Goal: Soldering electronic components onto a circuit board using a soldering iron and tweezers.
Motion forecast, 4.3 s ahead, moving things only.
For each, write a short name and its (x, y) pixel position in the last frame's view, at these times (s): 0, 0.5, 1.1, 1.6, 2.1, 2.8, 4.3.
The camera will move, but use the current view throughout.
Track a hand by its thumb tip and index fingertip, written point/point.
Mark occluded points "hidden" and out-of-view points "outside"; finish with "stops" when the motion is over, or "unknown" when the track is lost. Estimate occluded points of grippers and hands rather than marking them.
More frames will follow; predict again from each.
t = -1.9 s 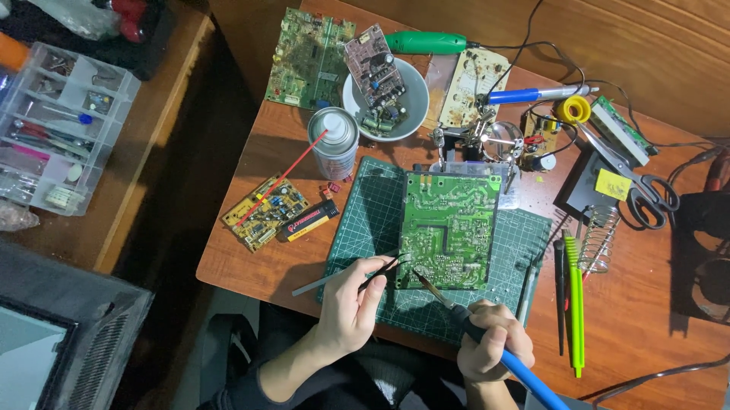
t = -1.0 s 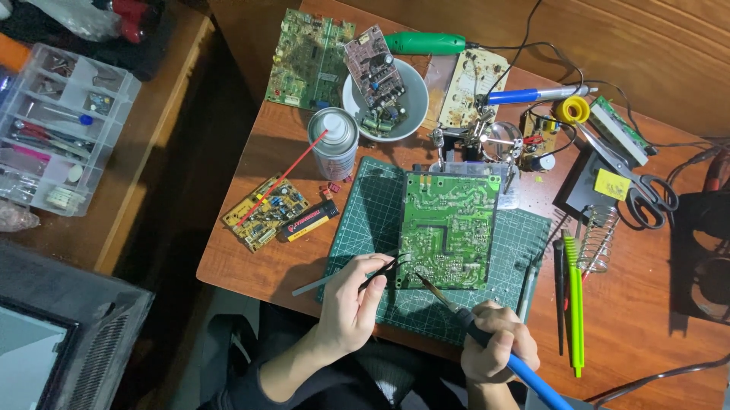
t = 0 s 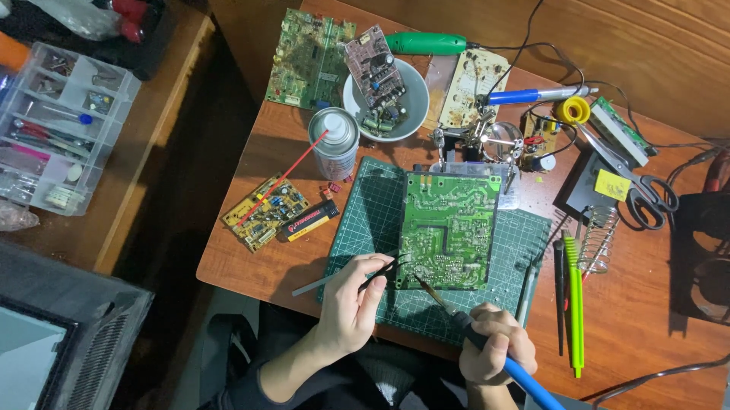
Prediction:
right hand: (499, 333)/(478, 331) (485, 352)/(466, 343) (487, 347)/(468, 338) (482, 343)/(465, 331) (481, 340)/(464, 328) (484, 350)/(465, 338) (492, 358)/(474, 344)

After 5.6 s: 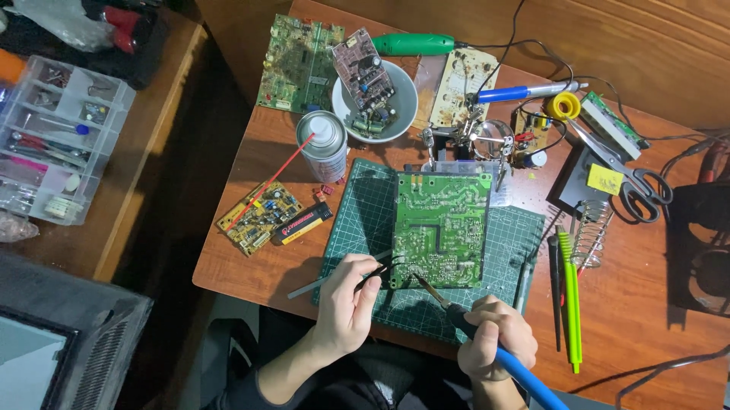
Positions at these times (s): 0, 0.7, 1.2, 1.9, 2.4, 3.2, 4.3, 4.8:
blue-handled soldering iron with dark collar: (465, 322) (465, 319) (465, 319) (472, 322) (469, 322) (469, 327) (463, 329) (469, 340)
right hand: (489, 320)/(470, 323) (490, 315)/(472, 323) (492, 316)/(473, 320) (499, 319)/(479, 322) (496, 319)/(476, 320) (498, 329)/(479, 328) (489, 332)/(470, 328) (494, 346)/(473, 342)

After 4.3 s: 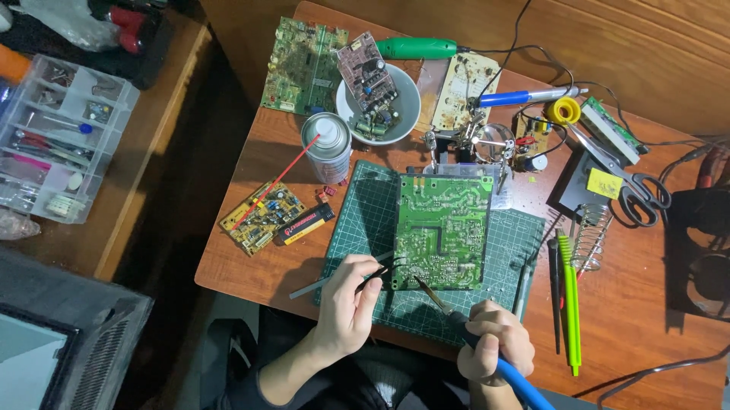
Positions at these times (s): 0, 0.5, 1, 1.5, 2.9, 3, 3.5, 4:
blue-handled soldering iron with dark collar: (464, 330) (470, 341) (466, 337) (464, 337) (476, 343) (480, 343) (476, 339) (470, 342)
left hand: (375, 283)/(381, 268) (374, 281)/(380, 269) (373, 282)/(379, 268) (376, 280)/(382, 268) (375, 282)/(381, 268) (373, 281)/(377, 270) (372, 279)/(373, 283) (375, 280)/(383, 269)
right hand: (490, 334)/(470, 330) (494, 348)/(474, 344) (488, 345)/(469, 339) (485, 344)/(466, 339) (508, 358)/(483, 346) (514, 353)/(489, 346) (500, 349)/(477, 340) (493, 353)/(470, 346)

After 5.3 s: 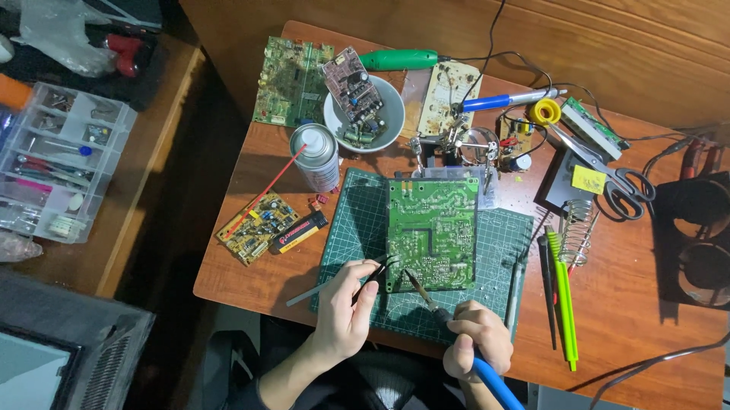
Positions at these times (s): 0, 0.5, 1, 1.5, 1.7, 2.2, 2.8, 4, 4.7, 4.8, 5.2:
blue-handled soldering iron with dark collar: (449, 326) (448, 326) (448, 326) (454, 332) (455, 330) (458, 319) (457, 313) (452, 308) stops
right hand: (464, 333)/(450, 329) (463, 334)/(451, 332) (462, 333)/(449, 333) (473, 341)/(456, 339) (477, 338)/(461, 334) (476, 327)/(461, 320) (473, 326)/(461, 312) (470, 312)/(458, 312) stops

